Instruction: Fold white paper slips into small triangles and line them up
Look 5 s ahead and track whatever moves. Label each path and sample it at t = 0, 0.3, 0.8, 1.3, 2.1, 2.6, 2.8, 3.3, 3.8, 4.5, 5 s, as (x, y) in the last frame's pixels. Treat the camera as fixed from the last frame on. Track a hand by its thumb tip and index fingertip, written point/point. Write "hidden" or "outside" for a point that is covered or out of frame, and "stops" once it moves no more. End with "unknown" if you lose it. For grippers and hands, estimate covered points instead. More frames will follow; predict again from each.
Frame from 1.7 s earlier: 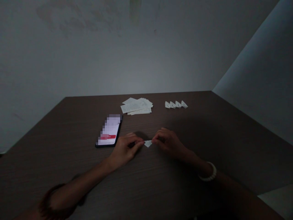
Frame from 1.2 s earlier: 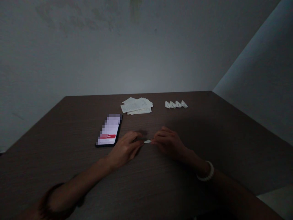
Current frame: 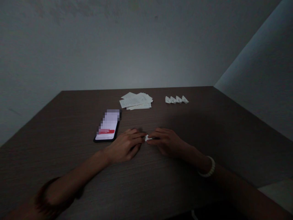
left hand: (140, 145)/(145, 146) (140, 146)/(146, 145) (142, 143)/(147, 139) (140, 142)/(145, 139) (140, 140)/(145, 136) (141, 141)/(145, 137) (141, 141)/(145, 138) (142, 138)/(144, 136) (143, 137)/(144, 134) (143, 135)/(148, 135) (143, 136)/(144, 135)
right hand: (156, 145)/(148, 144) (158, 144)/(151, 144) (152, 143)/(152, 140) (149, 140)/(149, 141) (149, 137)/(147, 133) (147, 143)/(144, 136) (147, 143)/(144, 136) (147, 142)/(145, 136) (147, 140)/(146, 132) stops

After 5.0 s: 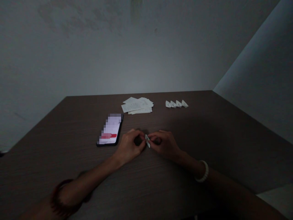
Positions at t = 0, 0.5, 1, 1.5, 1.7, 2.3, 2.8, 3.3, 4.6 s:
left hand: (145, 141)/(145, 139) (144, 141)/(146, 142) (144, 145)/(148, 146) (146, 146)/(148, 147) (146, 146)/(148, 147) (146, 143)/(148, 143) (147, 143)/(148, 146) (146, 142)/(146, 145) (147, 147)/(146, 147)
right hand: (149, 142)/(147, 138) (150, 142)/(147, 139) (154, 143)/(150, 142) (151, 143)/(152, 141) (151, 144)/(152, 142) (149, 143)/(150, 142) (148, 143)/(148, 143) (148, 143)/(148, 144) (152, 150)/(147, 145)

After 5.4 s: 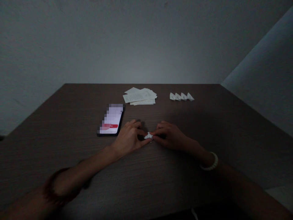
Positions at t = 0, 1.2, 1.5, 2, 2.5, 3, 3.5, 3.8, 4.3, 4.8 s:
folded white paper slip: (149, 137) (149, 136) (149, 134) (148, 133) (149, 131) (149, 131) (150, 127) (151, 127) (151, 130) (151, 132)
left hand: (151, 140)/(148, 137) (149, 138)/(148, 137) (149, 136)/(148, 139) (148, 135)/(150, 135) (145, 132)/(148, 132) (150, 134)/(148, 134) (147, 130)/(147, 127) (146, 132)/(147, 128) (146, 133)/(149, 130) (149, 134)/(151, 132)
right hand: (153, 138)/(150, 136) (152, 137)/(152, 135) (151, 134)/(152, 135) (153, 133)/(152, 134) (156, 131)/(154, 133) (155, 134)/(154, 136) (158, 131)/(156, 132) (159, 128)/(157, 125) (160, 131)/(151, 125) (156, 130)/(152, 129)

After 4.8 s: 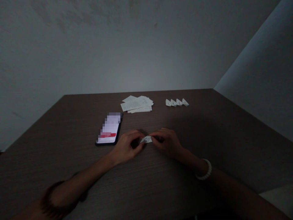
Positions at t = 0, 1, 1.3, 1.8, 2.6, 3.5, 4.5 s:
left hand: (145, 143)/(147, 141) (143, 146)/(146, 146) (145, 146)/(145, 148) (145, 144)/(146, 146) (145, 143)/(146, 147) (145, 142)/(145, 144) (142, 143)/(145, 143)
right hand: (152, 138)/(149, 137) (152, 144)/(151, 144) (151, 144)/(151, 143) (149, 144)/(150, 143) (149, 143)/(148, 144) (150, 142)/(151, 142) (153, 141)/(147, 141)

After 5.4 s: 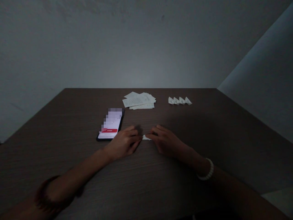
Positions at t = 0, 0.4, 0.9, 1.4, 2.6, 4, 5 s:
left hand: (140, 140)/(143, 141) (141, 143)/(140, 145) (142, 143)/(143, 143) (143, 144)/(150, 143) (142, 138)/(144, 139) (142, 135)/(144, 137) (141, 136)/(143, 135)
right hand: (155, 140)/(146, 138) (155, 139)/(144, 136) (154, 140)/(150, 141) (158, 138)/(154, 138) (154, 140)/(153, 138) (152, 135)/(151, 136) (154, 138)/(149, 132)

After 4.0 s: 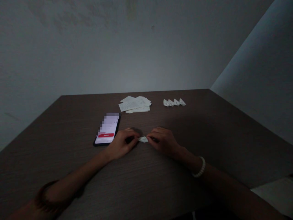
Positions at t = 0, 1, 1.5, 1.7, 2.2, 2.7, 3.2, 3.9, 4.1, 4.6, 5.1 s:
left hand: (138, 139)/(141, 140) (137, 140)/(139, 138) (138, 137)/(139, 136) (139, 138)/(140, 137) (139, 137)/(136, 141) (139, 138)/(136, 143) (139, 138)/(137, 144) (139, 138)/(134, 146) (141, 139)/(136, 140) (142, 133)/(142, 135) (143, 136)/(144, 141)
right hand: (148, 138)/(148, 139) (150, 141)/(146, 136) (151, 137)/(146, 133) (151, 137)/(147, 133) (151, 136)/(147, 132) (151, 137)/(147, 133) (150, 136)/(154, 142) (149, 136)/(153, 141) (149, 137)/(152, 141) (145, 137)/(147, 139) (147, 136)/(147, 140)

